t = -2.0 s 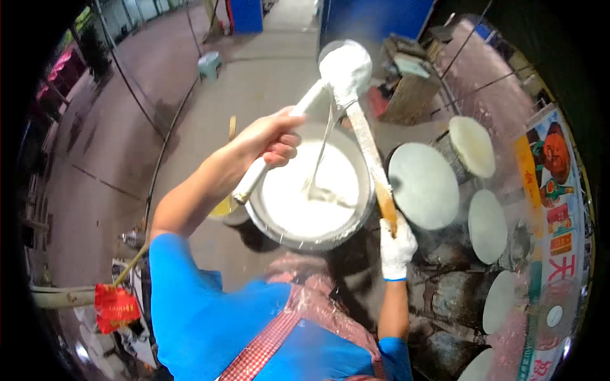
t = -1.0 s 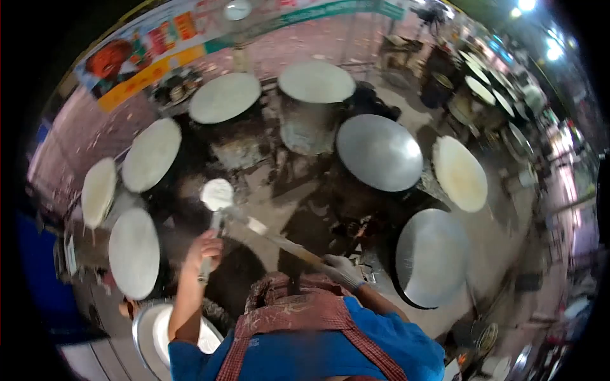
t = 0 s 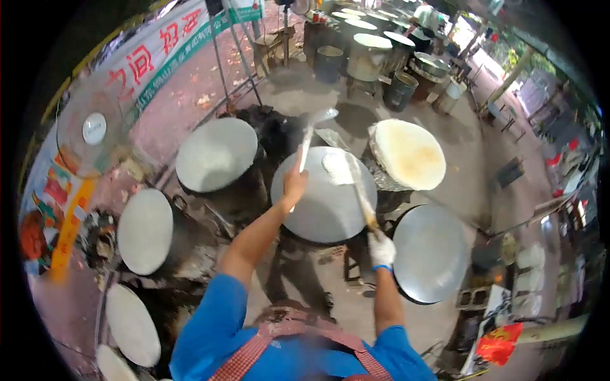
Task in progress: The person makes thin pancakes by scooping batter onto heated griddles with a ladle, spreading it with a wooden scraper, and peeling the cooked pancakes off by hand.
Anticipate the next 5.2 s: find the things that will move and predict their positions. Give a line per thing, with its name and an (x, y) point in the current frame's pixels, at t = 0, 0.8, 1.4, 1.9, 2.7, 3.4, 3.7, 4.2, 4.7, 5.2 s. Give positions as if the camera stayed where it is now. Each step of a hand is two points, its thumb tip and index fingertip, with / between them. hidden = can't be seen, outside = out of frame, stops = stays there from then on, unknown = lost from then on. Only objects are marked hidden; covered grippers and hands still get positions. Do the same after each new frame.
metal ladle with white handle: (305, 152) (259, 234) (243, 263) (240, 278) (237, 298) (221, 315) (208, 316) (204, 324) (218, 318) (244, 305)
long wooden scraper: (361, 193) (335, 190) (359, 173) (329, 185) (319, 186) (372, 247) (298, 239) (306, 250) (356, 239) (357, 225)
left hand: (303, 176)/(299, 152) (252, 262)/(251, 241) (256, 291)/(243, 276) (258, 306)/(241, 294) (258, 317)/(238, 311) (234, 330)/(220, 319) (216, 332)/(209, 320) (207, 339)/(209, 341) (215, 331)/(218, 339) (244, 317)/(240, 324)
right hand: (366, 233)/(370, 230) (347, 226)/(345, 225) (371, 199)/(369, 203) (365, 200)/(369, 204) (357, 189)/(353, 191) (415, 261)/(413, 260) (323, 290)/(325, 281) (325, 282)/(327, 277) (357, 273)/(360, 268) (362, 257)/(363, 256)

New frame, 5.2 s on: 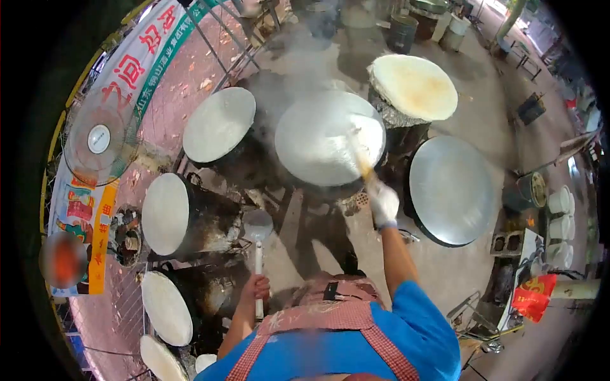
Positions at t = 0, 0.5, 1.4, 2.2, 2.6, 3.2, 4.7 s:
metal ladle with white handle: (258, 262) (256, 265) (251, 212) (280, 214) (274, 310) outside outside
long wooden scraper: (362, 160) (363, 149) (381, 147) (357, 183) (369, 155) outside outside
left hand: (260, 275)/(256, 282) (260, 281)/(258, 290) (253, 221)/(248, 228) (278, 217)/(284, 213) (279, 312)/(285, 312) outside outside
right hand: (373, 195)/(375, 194) (373, 169)/(373, 167) (387, 170)/(389, 167) (366, 214)/(369, 198) (377, 177)/(378, 162) outside (393, 373)/(393, 364)

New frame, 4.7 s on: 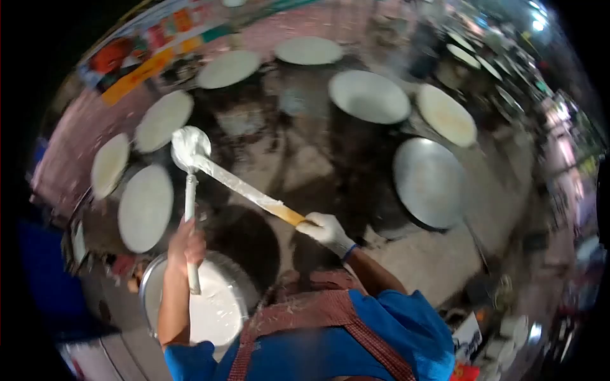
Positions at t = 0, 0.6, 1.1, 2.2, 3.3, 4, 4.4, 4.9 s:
metal ladle with white handle: (191, 202) (443, 166) (451, 148) (382, 157) (336, 174) (324, 182) (307, 179) (288, 159)
long wooden scraper: (253, 194) (464, 202) (456, 201) (463, 189) (461, 165) (440, 188) (429, 194) (396, 175)
left hand: (190, 223)/(191, 215) (438, 176)/(438, 169) (434, 158)/(446, 145) (362, 169)/(371, 155) (332, 198)/(329, 179) (323, 206)/(318, 185) (303, 201)/(301, 181) (283, 175)/(281, 161)
right hand: (303, 231)/(307, 230) (452, 252)/(459, 250) (442, 228)/(444, 228) (457, 212)/(454, 211) (469, 194)/(468, 199) (466, 211)/(464, 213) (458, 224)/(458, 229) (382, 216)/(385, 218)

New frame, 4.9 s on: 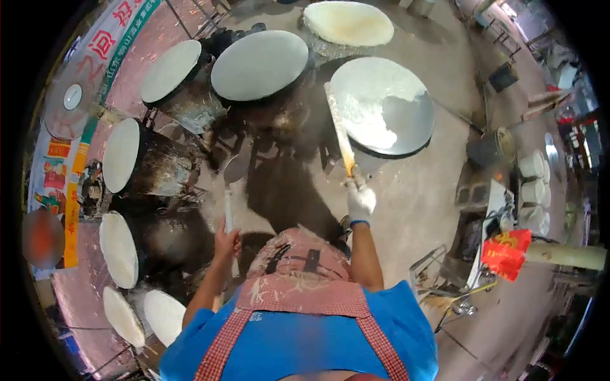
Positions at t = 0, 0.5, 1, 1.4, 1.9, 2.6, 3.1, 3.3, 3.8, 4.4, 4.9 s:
metal ladle with white handle: (229, 210) (224, 213) (248, 209) (273, 195) (286, 193) (263, 188) (325, 117) (357, 116) (279, 150) (177, 242) (170, 264)
long wooden scraper: (340, 131) (378, 158) (422, 139) (427, 126) (441, 95) (442, 109) (417, 140) (408, 156) (334, 109) (141, 175) (129, 210)
left hand: (238, 231)/(225, 215) (226, 234)/(227, 242) (244, 228)/(245, 239) (270, 214)/(263, 225) (288, 213)/(283, 224) (261, 202)/(257, 216) (325, 132)/(320, 135) (365, 126)/(359, 122) (279, 155)/(285, 155) (185, 244)/(186, 246) (176, 265)/(171, 260)
right hand: (357, 185)/(361, 182) (378, 194)/(381, 191) (414, 184)/(414, 185) (422, 175)/(423, 176) (437, 123)/(435, 127) (436, 144)/(434, 147) (428, 171)/(430, 173) (411, 186)/(415, 187) (349, 175)/(360, 162) (168, 163)/(172, 160) (142, 175)/(139, 169)

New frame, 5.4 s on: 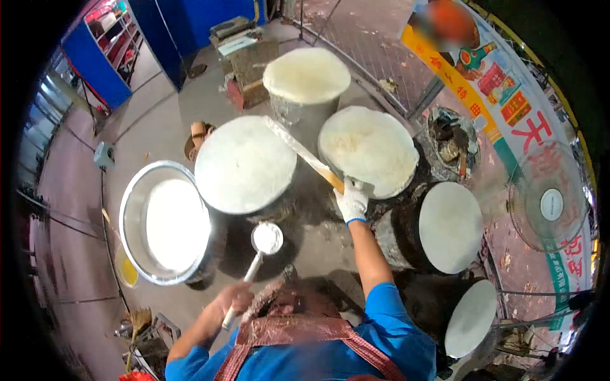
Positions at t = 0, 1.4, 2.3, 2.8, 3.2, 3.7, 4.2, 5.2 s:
metal ladle with white handle: (252, 271) (234, 253) (178, 268) (115, 257) hidden (108, 252) (335, 191) (332, 135)
long wooden scraper: (305, 154) (347, 57) (174, 245) (160, 232) (73, 183) (178, 236) (407, 235) (386, 139)
thin round pancake: (368, 150) (307, 79) stops
left hand: (246, 281)/(240, 292) (238, 267)/(241, 260) (178, 266)/(181, 268) (116, 254)/(117, 260) (41, 275)/(39, 260) (115, 270)/(115, 258) (331, 195)/(342, 195) (319, 155)/(325, 133)
right hand: (339, 192)/(349, 186) (339, 84)/(348, 91) (185, 233)/(192, 225) (186, 243)/(189, 233) (116, 217)/(116, 209) (217, 271)/(222, 267) (411, 284)/(414, 284) (392, 173)/(395, 172)

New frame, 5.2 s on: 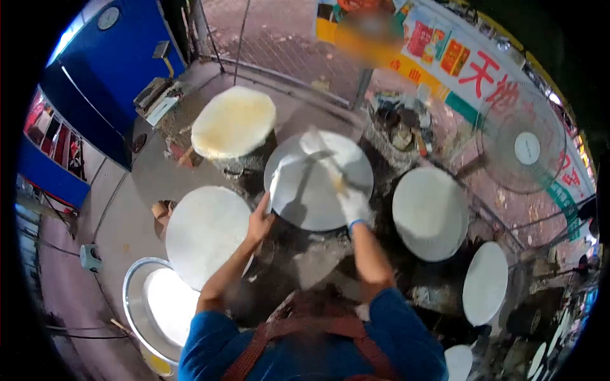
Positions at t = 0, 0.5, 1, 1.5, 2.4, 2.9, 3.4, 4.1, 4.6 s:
metal ladle with white handle: (273, 189) (257, 230) (260, 249) (266, 283) (266, 299) (266, 306) (255, 318) (235, 345) (243, 333)
long wooden scraper: (329, 164) (356, 186) (323, 174) (348, 151) (314, 175) (319, 194) (343, 211) (336, 238) (304, 235)
left hand: (268, 214)/(265, 190) (254, 264)/(250, 242) (268, 282)/(258, 267) (281, 306)/(268, 293) (283, 322)/(267, 312) (285, 328)/(269, 320) (271, 342)/(257, 331) (241, 366)/(238, 351) (243, 351)/(244, 358)
right hand: (348, 198)/(352, 193) (356, 209)/(355, 207) (353, 200)/(352, 201) (366, 175)/(363, 176) (355, 177)/(359, 178) (365, 184)/(368, 184) (395, 203)/(395, 204) (341, 274)/(344, 267) (329, 260)/(334, 254)

